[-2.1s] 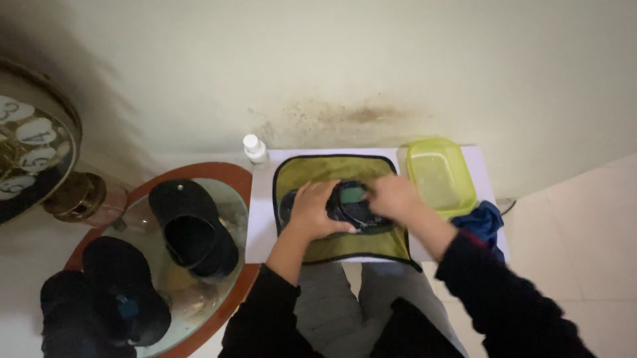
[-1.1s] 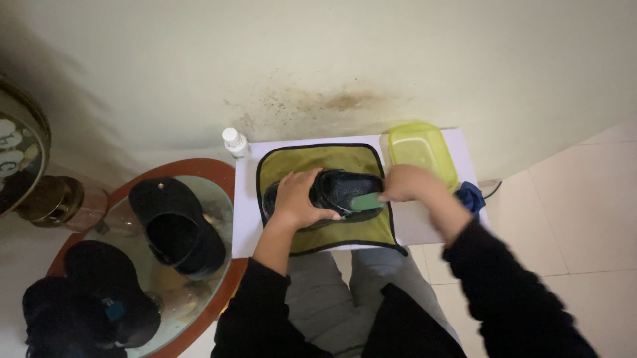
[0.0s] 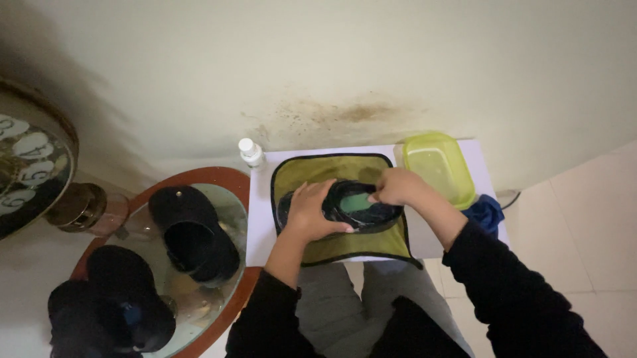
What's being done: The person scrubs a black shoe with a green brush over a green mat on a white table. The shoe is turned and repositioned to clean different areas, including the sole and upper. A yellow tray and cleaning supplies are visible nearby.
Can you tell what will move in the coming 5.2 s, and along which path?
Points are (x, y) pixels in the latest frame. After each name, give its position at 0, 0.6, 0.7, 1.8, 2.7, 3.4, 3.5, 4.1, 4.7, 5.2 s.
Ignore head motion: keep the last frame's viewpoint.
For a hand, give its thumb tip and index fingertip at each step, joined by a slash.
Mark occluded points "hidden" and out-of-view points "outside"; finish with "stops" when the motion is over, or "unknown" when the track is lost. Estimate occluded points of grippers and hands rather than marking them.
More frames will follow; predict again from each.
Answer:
green scrub brush: (362, 201) (345, 205) (350, 207) (361, 199) (349, 196) (353, 203) (356, 197) (358, 207) (357, 194) (349, 184)
right hand: (374, 199)/(379, 200) (346, 209)/(346, 210) (352, 205)/(354, 207) (373, 199)/(369, 198) (356, 197)/(351, 198) (354, 203)/(360, 205) (360, 195)/(365, 197) (365, 205)/(371, 205) (367, 194)/(372, 192) (364, 184)/(359, 179)

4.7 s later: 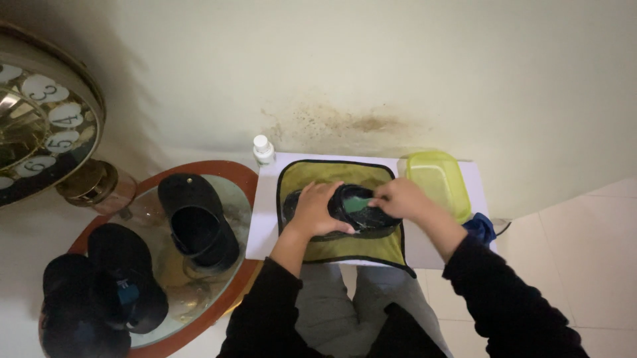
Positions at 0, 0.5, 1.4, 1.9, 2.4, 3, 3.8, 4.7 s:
green scrub brush: (362, 203) (355, 194) (398, 203) (380, 221) (369, 224) (456, 195) (430, 185) (453, 184)
left hand: (355, 233)/(342, 183) (355, 235)/(343, 184) (352, 234)/(340, 185) (352, 233)/(338, 184) (353, 235)/(339, 185) (359, 235)/(358, 186) (306, 245)/(303, 188) (314, 221)/(274, 185)
right hand: (372, 204)/(377, 203) (370, 195)/(365, 189) (416, 201)/(424, 203) (391, 218)/(404, 221) (374, 223)/(387, 231) (465, 202)/(468, 206) (430, 203)/(436, 200) (452, 195)/(457, 196)

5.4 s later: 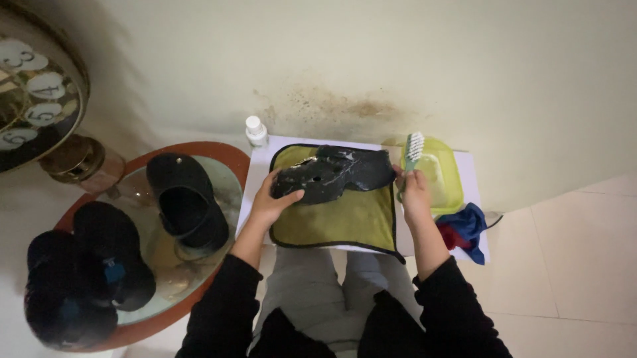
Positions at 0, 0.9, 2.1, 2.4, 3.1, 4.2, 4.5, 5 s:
black clog with charms: (333, 174) (329, 189) stops
green scrub brush: (410, 161) (417, 180) (364, 199) (362, 191) (360, 195) (369, 201) (358, 201) (388, 181)
left hand: (306, 191)/(279, 170) (292, 204)/(300, 187) (304, 210)/(289, 177) (304, 212)/(289, 178) (305, 210)/(288, 176) (305, 214)/(291, 176) (306, 208)/(291, 174) (308, 209)/(293, 175)
right hand: (409, 172)/(402, 175) (420, 193)/(415, 188) (368, 214)/(369, 208) (364, 204)/(363, 209) (366, 207)/(363, 216) (374, 211)/(376, 222) (364, 213)/(367, 223) (391, 196)/(394, 198)

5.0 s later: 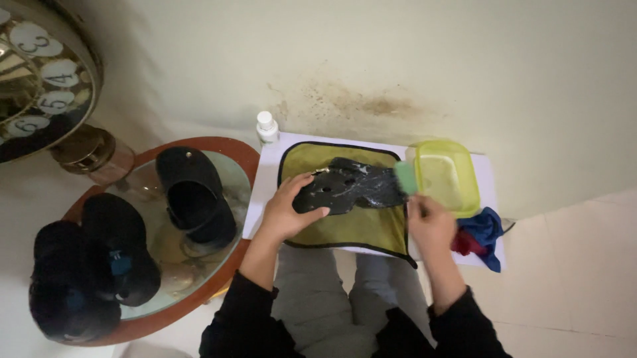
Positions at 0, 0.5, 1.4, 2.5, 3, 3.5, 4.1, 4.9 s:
green scrub brush: (409, 186) (386, 202) (393, 193) (363, 200) (337, 202) (356, 194) (328, 210) (339, 188)
left hand: (330, 212)/(314, 177) (328, 211)/(314, 176) (328, 210)/(314, 175) (327, 213)/(313, 175) (328, 216)/(311, 174) (320, 219)/(310, 176) (319, 222)/(311, 177) (314, 221)/(296, 167)
right hand: (413, 201)/(415, 203) (393, 214)/(397, 225) (399, 204)/(401, 218) (371, 212)/(369, 223) (343, 213)/(347, 223) (366, 208)/(366, 209) (340, 223)/(342, 220) (342, 204)/(352, 206)

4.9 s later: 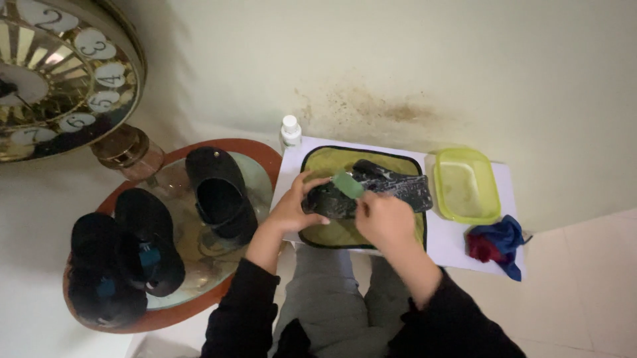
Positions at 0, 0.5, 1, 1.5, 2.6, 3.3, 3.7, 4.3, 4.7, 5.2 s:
green scrub brush: (354, 191) (323, 218) (379, 194) (381, 217) (427, 195) (426, 197) (430, 192) (420, 201) (431, 194) (398, 212)
left hand: (330, 222)/(314, 170) (324, 225)/(308, 171) (329, 220)/(330, 184) (334, 210)/(327, 185) (331, 212)/(326, 184) (332, 216)/(326, 187) stops
right hand: (358, 207)/(367, 209) (334, 230)/(338, 239) (385, 209)/(388, 209) (386, 232)/(386, 235) (427, 208)/(429, 215) (430, 208)/(435, 220) (434, 205)/(437, 208) (432, 212)/(436, 220) (441, 206)/(445, 212) (405, 222)/(415, 235)

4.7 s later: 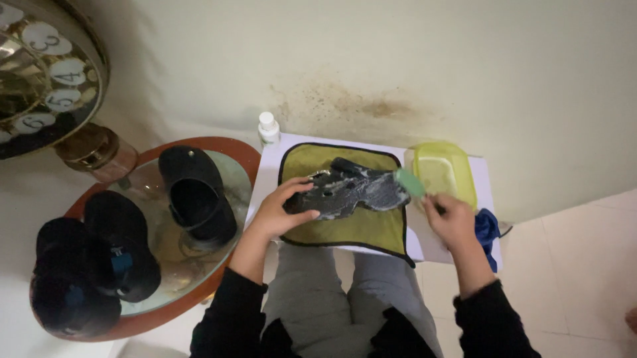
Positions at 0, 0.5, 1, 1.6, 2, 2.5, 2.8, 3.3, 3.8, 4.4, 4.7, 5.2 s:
green scrub brush: (416, 190) (384, 209) (365, 185) (351, 188) (350, 179) (329, 205) (348, 214) (413, 195) (360, 219) (387, 210) (391, 202) (404, 192)
left hand: (316, 216)/(312, 187) (317, 216)/(313, 187) (320, 217)/(290, 167) (321, 221)/(288, 165) (324, 220)/(289, 166) (322, 218)/(291, 166) (319, 213)/(313, 180) (317, 208)/(311, 177) (314, 205)/(311, 177) (314, 211)/(310, 179) (315, 211)/(309, 180) (311, 200)/(306, 173)
right hand: (427, 202)/(430, 208) (391, 219)/(401, 232) (371, 197)/(375, 201) (360, 200)/(364, 204) (355, 189)/(362, 193) (338, 222)/(340, 221) (358, 229)/(360, 223) (415, 209)/(421, 224) (368, 233)/(376, 244) (394, 224)/(396, 238) (395, 216)/(396, 224) (404, 205)/(407, 212)

